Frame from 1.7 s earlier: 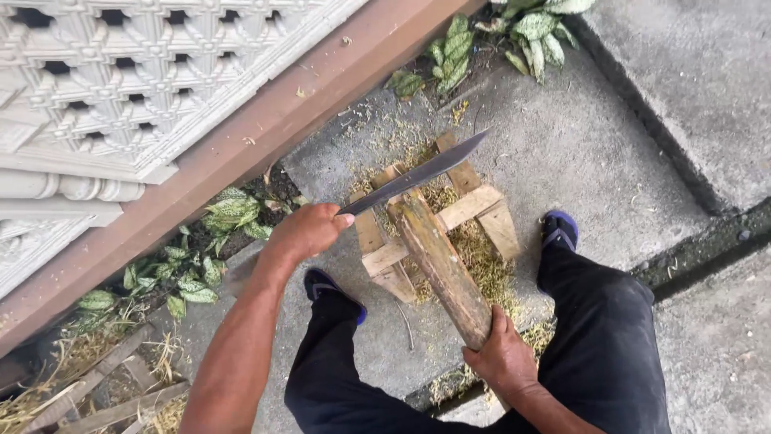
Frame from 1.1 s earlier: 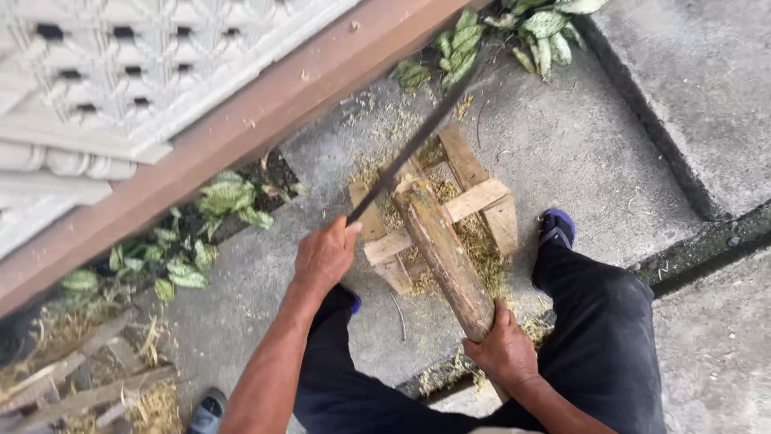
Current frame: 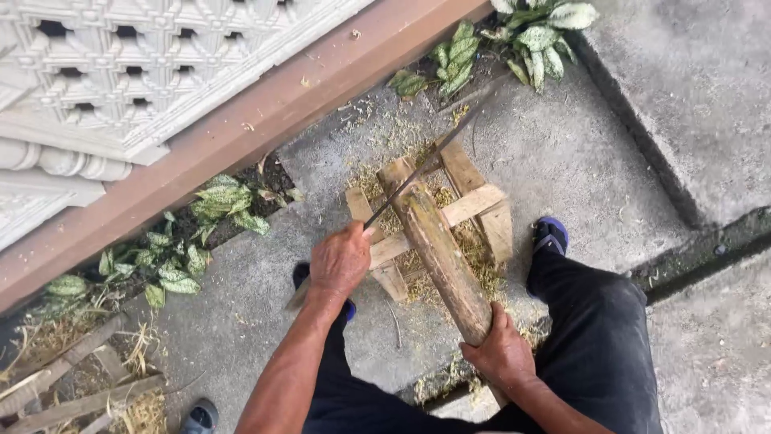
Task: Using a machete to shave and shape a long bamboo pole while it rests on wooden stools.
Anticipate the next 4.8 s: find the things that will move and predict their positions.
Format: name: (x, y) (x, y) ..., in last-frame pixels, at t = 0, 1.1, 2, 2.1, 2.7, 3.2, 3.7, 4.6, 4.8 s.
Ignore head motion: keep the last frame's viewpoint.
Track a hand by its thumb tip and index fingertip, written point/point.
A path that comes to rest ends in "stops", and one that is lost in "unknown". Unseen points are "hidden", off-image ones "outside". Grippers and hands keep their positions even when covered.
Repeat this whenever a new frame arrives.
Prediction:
long steel machete with wooden handle: (395, 195) (405, 175) (398, 195) (391, 200) (402, 195) (396, 195) (353, 195) (380, 211) (394, 224)
left hand: (371, 228)/(362, 227) (377, 223)/(367, 223) (373, 239)/(361, 241) (373, 237)/(362, 240) (378, 240)/(369, 242) (373, 230)/(378, 241) (370, 233)/(377, 243) (383, 253)/(389, 258) (392, 262)/(395, 266)

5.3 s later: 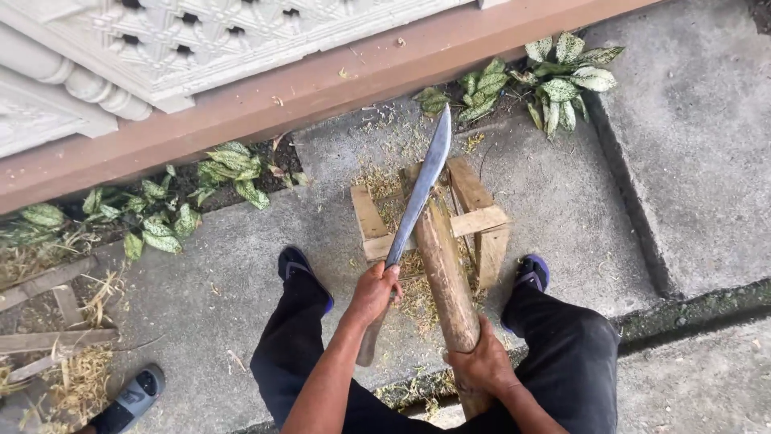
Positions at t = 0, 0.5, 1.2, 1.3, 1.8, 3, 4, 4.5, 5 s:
long steel machete with wooden handle: (405, 229) (406, 212) (396, 210) (409, 223) (368, 164) (381, 179) (444, 150) (423, 157) (422, 176)
left hand: (398, 268)/(400, 276) (395, 238)/(385, 244) (388, 241)/(391, 250) (396, 247)/(395, 254) (361, 201)/(359, 216) (358, 189)/(343, 209) (397, 193)/(378, 191) (383, 197)/(364, 196) (380, 209)/(362, 212)
right hand: (449, 354)/(487, 314) (449, 350)/(472, 310) (449, 353)/(471, 316) (451, 355)/(471, 318) (443, 355)/(481, 315) stops

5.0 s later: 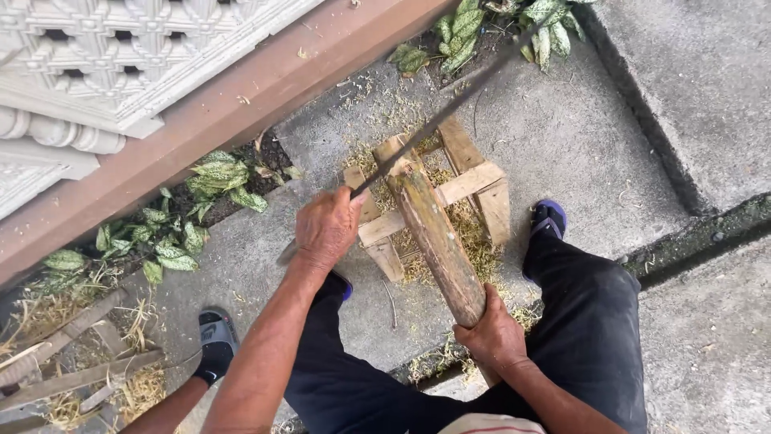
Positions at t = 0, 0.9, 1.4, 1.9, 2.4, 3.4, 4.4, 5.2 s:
long steel machete with wooden handle: (398, 157) (375, 138) (364, 174) (340, 138) (370, 190) (379, 185) (403, 220) (406, 198)
left hand: (361, 201)/(344, 207) (356, 187)/(359, 201) (341, 185)/(332, 205) (337, 179)/(330, 201) (346, 198)/(335, 213) (359, 206)/(356, 220) (413, 251)/(414, 254) (403, 242)/(394, 245)

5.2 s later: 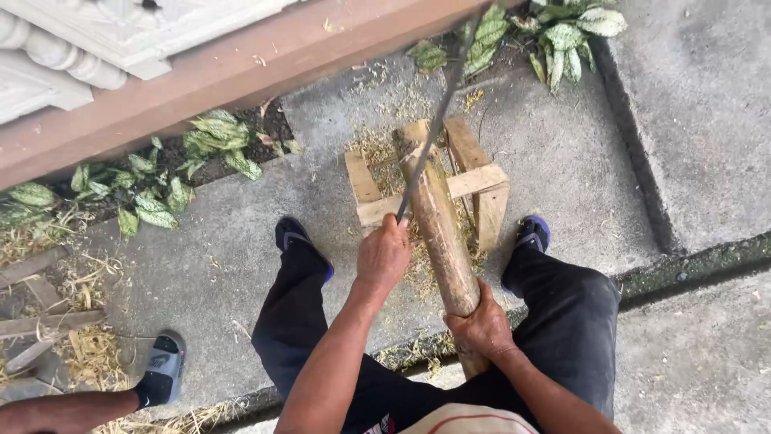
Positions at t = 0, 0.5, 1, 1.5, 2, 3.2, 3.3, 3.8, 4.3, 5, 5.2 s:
long steel machete with wooden handle: (416, 178) (412, 199) (413, 216) (408, 214) (416, 183) (413, 168) (411, 189) (379, 152) (357, 147) (358, 147) (397, 178)
left hand: (404, 220)/(395, 223) (406, 230)/(397, 230) (419, 249)/(416, 261) (406, 252)/(402, 249) (406, 226)/(395, 224) (407, 220)/(396, 219) (402, 225)/(393, 225) (375, 190)/(382, 194) (378, 191)/(385, 200) (376, 192)/(378, 204) (383, 203)/(378, 213)
right hand: (448, 318)/(485, 275) (451, 318)/(483, 276) (450, 314)/(478, 275) (438, 289)/(481, 251) (440, 286)/(478, 247) (439, 285)/(473, 245) (440, 283)/(475, 245) stops

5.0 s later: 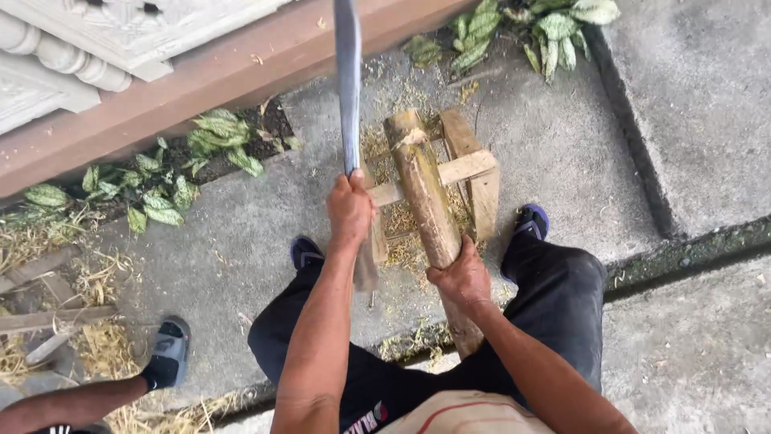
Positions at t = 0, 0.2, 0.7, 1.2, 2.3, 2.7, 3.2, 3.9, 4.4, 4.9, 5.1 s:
long steel machete with wooden handle: (351, 139) (389, 168) (356, 141) (391, 173) (374, 140) (366, 132) (379, 144) (398, 163) (391, 178) (393, 198) (390, 198)
left hand: (368, 182)/(372, 194) (376, 193)/(372, 203) (372, 190)/(371, 200) (374, 191)/(371, 196) (361, 175)/(360, 186) (354, 168)/(357, 174) (365, 166)/(357, 180) (375, 216)/(370, 192) (385, 235)/(371, 211) (399, 245)/(384, 235) (392, 251)/(367, 235)
right hand: (431, 273)/(470, 234) (432, 274)/(471, 234) (430, 275)/(469, 236) (431, 277)/(471, 237) (428, 276)/(471, 238) (427, 275)/(472, 239) (427, 279)/(471, 242) (426, 276)/(470, 239) (424, 276)/(464, 245) (432, 284)/(465, 250) (438, 297)/(473, 256)

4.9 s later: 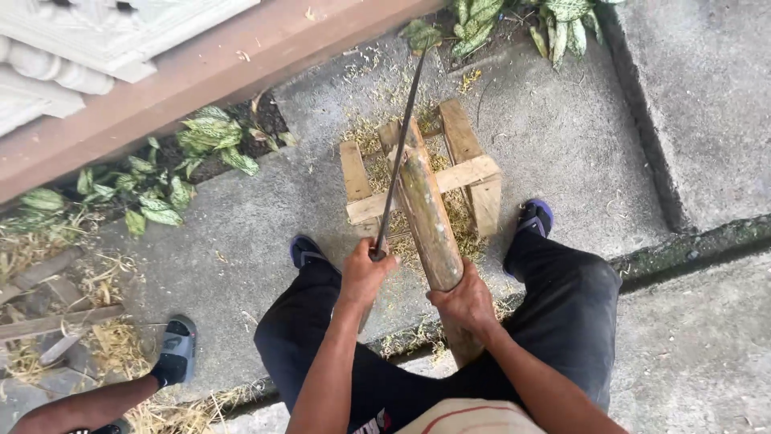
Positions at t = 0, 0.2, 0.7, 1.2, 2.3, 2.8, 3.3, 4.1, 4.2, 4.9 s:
long steel machete with wooden handle: (389, 205) (384, 207) (405, 241) (370, 219) (433, 270) (367, 198) (382, 203) (364, 169) (309, 128) (380, 179)
thick bamboo pole: (436, 246) (441, 253) (449, 256) (447, 259) (449, 256) (446, 252) (440, 257) (442, 245) stops
left hand: (396, 255)/(381, 243) (389, 263)/(363, 246) (369, 267)/(363, 264) (342, 239)/(341, 233) (363, 254)/(366, 250) (341, 247)/(339, 239) (364, 242)/(352, 235) (353, 198)/(360, 204) (315, 171)/(324, 172) (356, 193)/(358, 198)
right hand: (431, 295)/(465, 257) (438, 311)/(473, 264) (449, 320)/(479, 274) (453, 324)/(485, 280) (453, 319)/(485, 274) (454, 321)/(485, 278) (446, 317)/(479, 274) stops

